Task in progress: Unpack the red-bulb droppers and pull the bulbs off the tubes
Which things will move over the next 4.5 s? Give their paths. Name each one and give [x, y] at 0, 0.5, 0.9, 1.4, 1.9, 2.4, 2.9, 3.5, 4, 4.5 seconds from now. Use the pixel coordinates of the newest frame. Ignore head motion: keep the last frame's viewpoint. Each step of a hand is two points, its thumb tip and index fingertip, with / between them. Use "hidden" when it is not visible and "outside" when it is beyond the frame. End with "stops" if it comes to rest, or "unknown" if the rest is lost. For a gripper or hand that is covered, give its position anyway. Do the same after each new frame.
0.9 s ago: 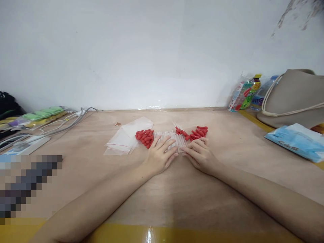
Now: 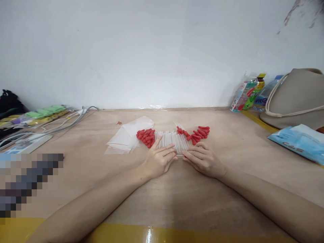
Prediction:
clear dropper tube: [180, 156] [179, 158] [168, 149] [179, 135] hidden hidden hidden hidden hidden hidden
red rubber bulb: hidden [187, 158] [200, 148] [206, 115] [204, 126] stops
clear dropper tube: hidden hidden hidden hidden hidden hidden hidden [177, 136] [177, 152] [177, 156]
red rubber bulb: hidden hidden hidden hidden hidden hidden [186, 132] [184, 139] [183, 152] [182, 157]
left hand: [176, 157]/[178, 157] [176, 158]/[178, 159] [164, 150]/[167, 147] [176, 138]/[182, 136] [187, 147]/[186, 149] [173, 156]/[175, 153] [172, 156]/[175, 154] [171, 152]/[175, 138] [174, 153]/[176, 150] [174, 158]/[177, 156]
right hand: [187, 158]/[182, 155] [192, 161]/[184, 158] [198, 150]/[196, 143] [206, 116]/[206, 115] [203, 123]/[204, 125] [198, 121]/[199, 124] [184, 133]/[190, 134] [186, 140]/[190, 142] [181, 155]/[180, 147] [183, 158]/[179, 155]

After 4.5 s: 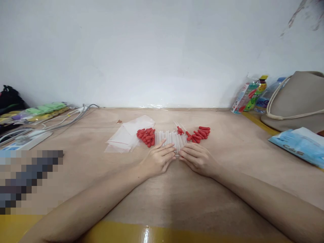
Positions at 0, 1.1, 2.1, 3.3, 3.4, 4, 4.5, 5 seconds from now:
clear dropper tube: [177, 156] [173, 154] [186, 141] hidden hidden hidden hidden hidden
red rubber bulb: [182, 157] hidden [201, 125] hidden hidden hidden hidden hidden
clear dropper tube: [184, 129] [184, 129] [184, 129] [183, 124] [183, 120] [179, 154] [179, 157] [180, 157]
red rubber bulb: [188, 134] [188, 134] [188, 134] [188, 131] [189, 128] [185, 155] hidden hidden
left hand: [174, 158]/[177, 156] [167, 157]/[172, 154] [193, 153]/[188, 147] [173, 155]/[174, 153] [173, 155]/[174, 152] [176, 155]/[177, 153] [175, 157]/[177, 156] [175, 159]/[177, 159]
right hand: [183, 158]/[178, 155] [197, 157]/[190, 153] [201, 126]/[202, 126] [187, 129]/[189, 131] [187, 123]/[189, 127] [186, 157]/[179, 151] [185, 160]/[179, 157] [190, 163]/[183, 159]

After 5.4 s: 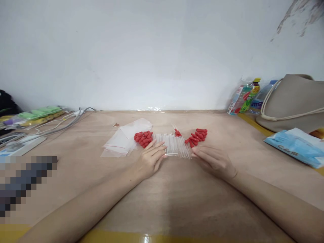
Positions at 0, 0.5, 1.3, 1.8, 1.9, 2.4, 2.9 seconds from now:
clear dropper tube: [171, 155] [176, 139] hidden hidden hidden hidden hidden
red rubber bulb: hidden [205, 123] [201, 131] [200, 132] hidden hidden hidden
left hand: [167, 156]/[170, 154] [171, 142]/[176, 140] [180, 157]/[179, 149] [172, 156]/[174, 151] [172, 156]/[174, 151] [171, 156]/[174, 146] [171, 156]/[174, 146]
right hand: [197, 157]/[191, 152] [206, 126]/[204, 120] [202, 128]/[200, 131] [200, 124]/[197, 125] [193, 125]/[192, 127] [179, 127]/[181, 130] [180, 129]/[181, 131]

